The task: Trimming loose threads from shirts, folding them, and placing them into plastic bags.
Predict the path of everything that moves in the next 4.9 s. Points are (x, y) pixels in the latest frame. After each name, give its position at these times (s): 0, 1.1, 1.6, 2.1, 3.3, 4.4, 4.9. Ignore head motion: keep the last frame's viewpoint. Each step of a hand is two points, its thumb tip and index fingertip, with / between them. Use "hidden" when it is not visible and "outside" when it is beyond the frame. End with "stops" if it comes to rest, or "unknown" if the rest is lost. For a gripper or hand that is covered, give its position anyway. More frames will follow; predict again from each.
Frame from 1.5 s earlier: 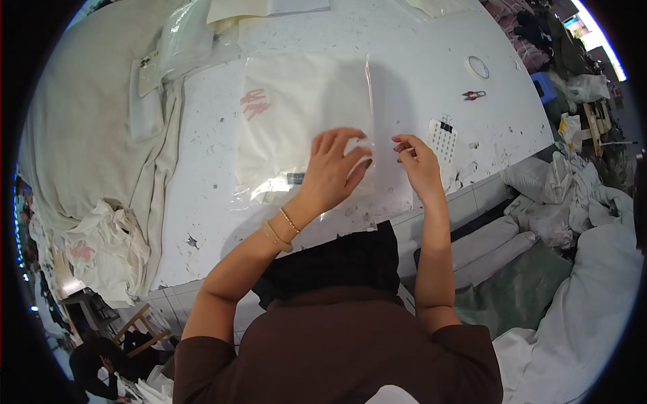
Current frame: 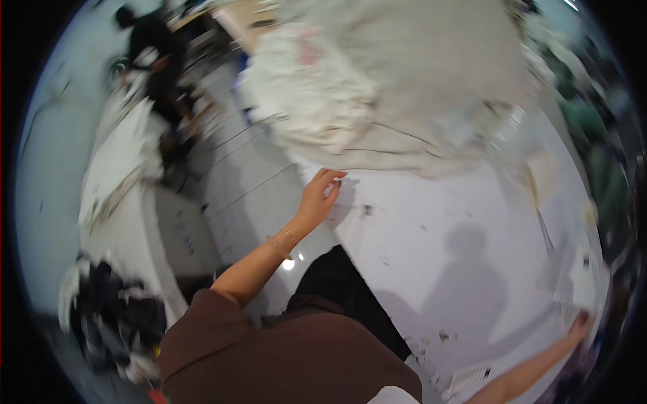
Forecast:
folded white shirt in clear plastic bag: (580, 278) hidden hidden (564, 287) stops
white Mon Studio T-shirt: (121, 162) (101, 168) (77, 152) (318, 117) (468, 260) (476, 260) (512, 246)
left hand: (326, 188)/(333, 179) (118, 165)/(118, 165) unknown
right hand: (567, 301)/(569, 296) (517, 307)/(514, 300) (523, 255)/(517, 250) (389, 236)/(407, 197) (458, 334)/(459, 330) (538, 350)/(538, 342) unknown

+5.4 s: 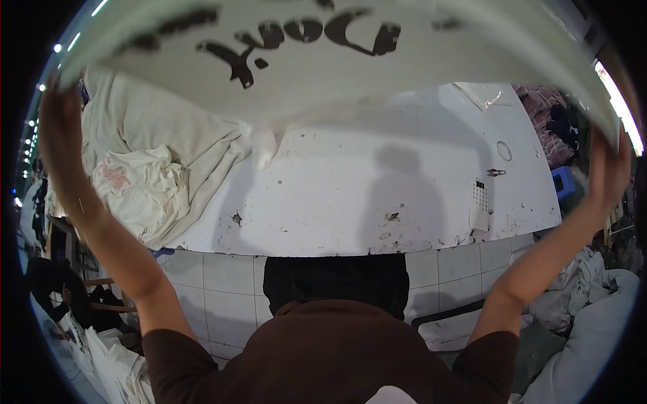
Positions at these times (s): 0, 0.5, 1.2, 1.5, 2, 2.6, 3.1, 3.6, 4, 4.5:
white Mon Studio T-shirt: (323, 56) (342, 199) (342, 199) (339, 205) (336, 222) (335, 222) (334, 216) stops
left hand: (68, 90)/(68, 71) (231, 263)/(244, 237) (287, 219)/(288, 209) (285, 146)/(288, 136) (271, 198)/(276, 188) (271, 194)/(276, 186) (270, 193)/(275, 185) (273, 192)/(276, 184) stops
right hand: (625, 146)/(611, 109) (467, 221)/(463, 210) (352, 234)/(347, 219) (394, 138)/(394, 132) (404, 176)/(392, 156) (400, 173)/(391, 159) (398, 173)/(392, 159) (398, 171)/(391, 157) (391, 168)/(389, 154) (393, 166)/(390, 152)

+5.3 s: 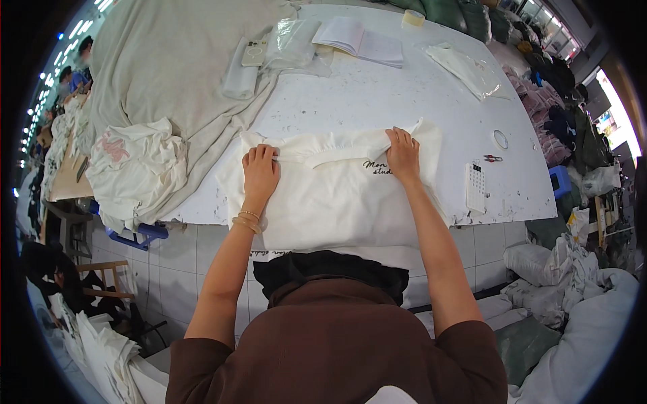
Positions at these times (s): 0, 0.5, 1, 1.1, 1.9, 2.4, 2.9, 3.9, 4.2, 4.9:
white Mon Studio T-shirt: (332, 194) (331, 195) (332, 195) (335, 194) (345, 183) (347, 179) (346, 180) (332, 218) (339, 211) (341, 182)
red thread snips: (492, 159) (492, 159) (492, 159) (492, 159) (492, 159) (492, 159) (493, 164) (459, 143) (456, 143) (359, 186)
left hand: (274, 163)/(275, 153) (273, 161)/(274, 151) (274, 162)/(274, 153) (276, 161)/(275, 152) (360, 174)/(369, 158) (362, 186)/(379, 168) (357, 191)/(377, 178) (340, 224)/(350, 212) (325, 209)/(337, 198) (308, 177)/(313, 157)
right hand: (393, 146)/(389, 131) (392, 145)/(388, 130) (390, 146)/(388, 131) (393, 144)/(389, 129) (402, 163)/(391, 151) (474, 190)/(481, 175) (495, 167)/(500, 156) (463, 146)/(460, 138) (451, 149)/(453, 143) (365, 188)/(361, 175)

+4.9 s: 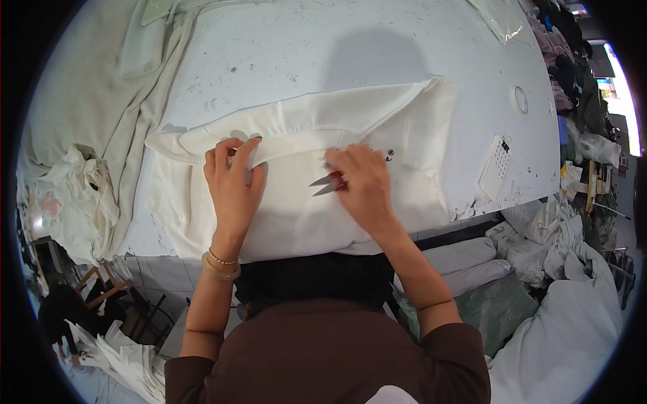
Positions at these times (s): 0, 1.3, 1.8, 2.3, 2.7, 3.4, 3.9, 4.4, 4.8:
white Mon Studio T-shirt: (303, 174) (315, 171) (301, 174) (279, 185) (308, 173) (292, 190) (283, 173) (295, 176) (299, 178)
red thread snips: (330, 183) (474, 106) (470, 104) (470, 98) (479, 126) (352, 120) (394, 89) (403, 81) (381, 84)
left hand: (256, 168)/(257, 141) (356, 185)/(363, 151) (342, 186)/(350, 153) (155, 147)/(170, 127) (186, 169)/(186, 148) (269, 131)/(264, 124) (222, 117)/(230, 108) (194, 118)/(205, 110) (278, 124)/(264, 93)
right hand: (340, 175)/(332, 161) (448, 102)/(452, 87) (449, 103)/(455, 89) (451, 99)/(450, 86) (474, 121)/(471, 106) (360, 125)/(357, 108) (382, 89)/(376, 81) (387, 85)/(379, 81) (364, 89)/(355, 87)

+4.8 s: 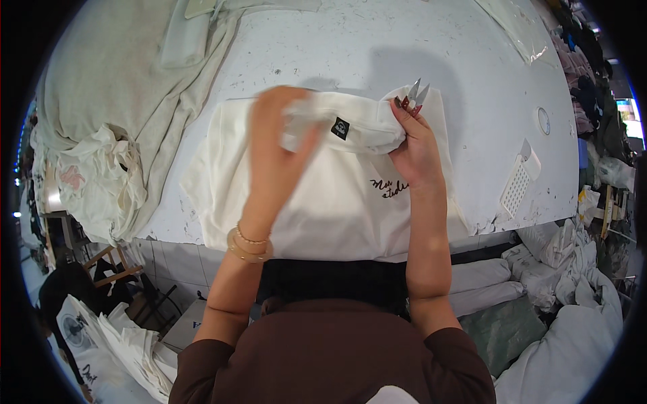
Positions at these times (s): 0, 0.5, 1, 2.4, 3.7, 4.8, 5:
white Mon Studio T-shirt: (332, 182) (320, 193) (318, 194) (312, 195) stops
red thread snips: (413, 99) (413, 92) (401, 126) (383, 112) (387, 111) (391, 112) (382, 116)
left hand: (318, 128)/(308, 98) (353, 152)/(355, 127) (339, 128)/(342, 122) (343, 122)/(344, 122) (344, 128)/(345, 127) stops
right hand: (398, 103)/(390, 100) (400, 103)/(387, 103) (376, 121)/(364, 107) (377, 120)/(385, 107) (380, 118)/(388, 107) (383, 122)/(389, 110) (378, 124)/(384, 112)

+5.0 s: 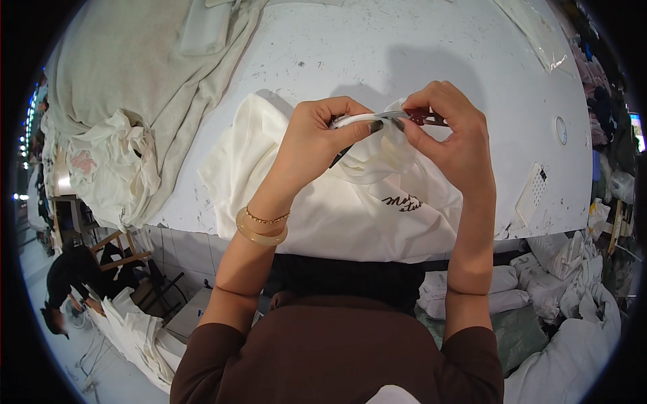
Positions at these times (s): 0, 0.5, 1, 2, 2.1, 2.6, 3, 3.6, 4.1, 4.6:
white Mon Studio T-shirt: (337, 189) (337, 189) (334, 187) (325, 185) (324, 189) (313, 194) (313, 192) (320, 193) stops
red thread snips: (412, 116) (413, 116) (449, 114) (444, 123) (449, 124) (439, 129) (397, 121) (343, 124) (344, 114) (355, 93)
left hand: (371, 127)/(372, 126) (372, 127)/(373, 126) (250, 58)/(265, 27) (288, 138)/(297, 131) (319, 157)/(318, 140) (314, 147)/(303, 110) (340, 140)/(328, 116) (338, 130)/(331, 120) (343, 123)/(316, 109) (349, 123)/(325, 105)
right hand: (408, 124)/(415, 112) (404, 124)/(412, 115) (437, 116)/(442, 104) (425, 135)/(421, 124) (427, 135)/(425, 120) (404, 128)/(383, 101) (371, 130)/(371, 117) (359, 121)/(356, 116) (347, 120)/(345, 113) (354, 105)/(353, 95)

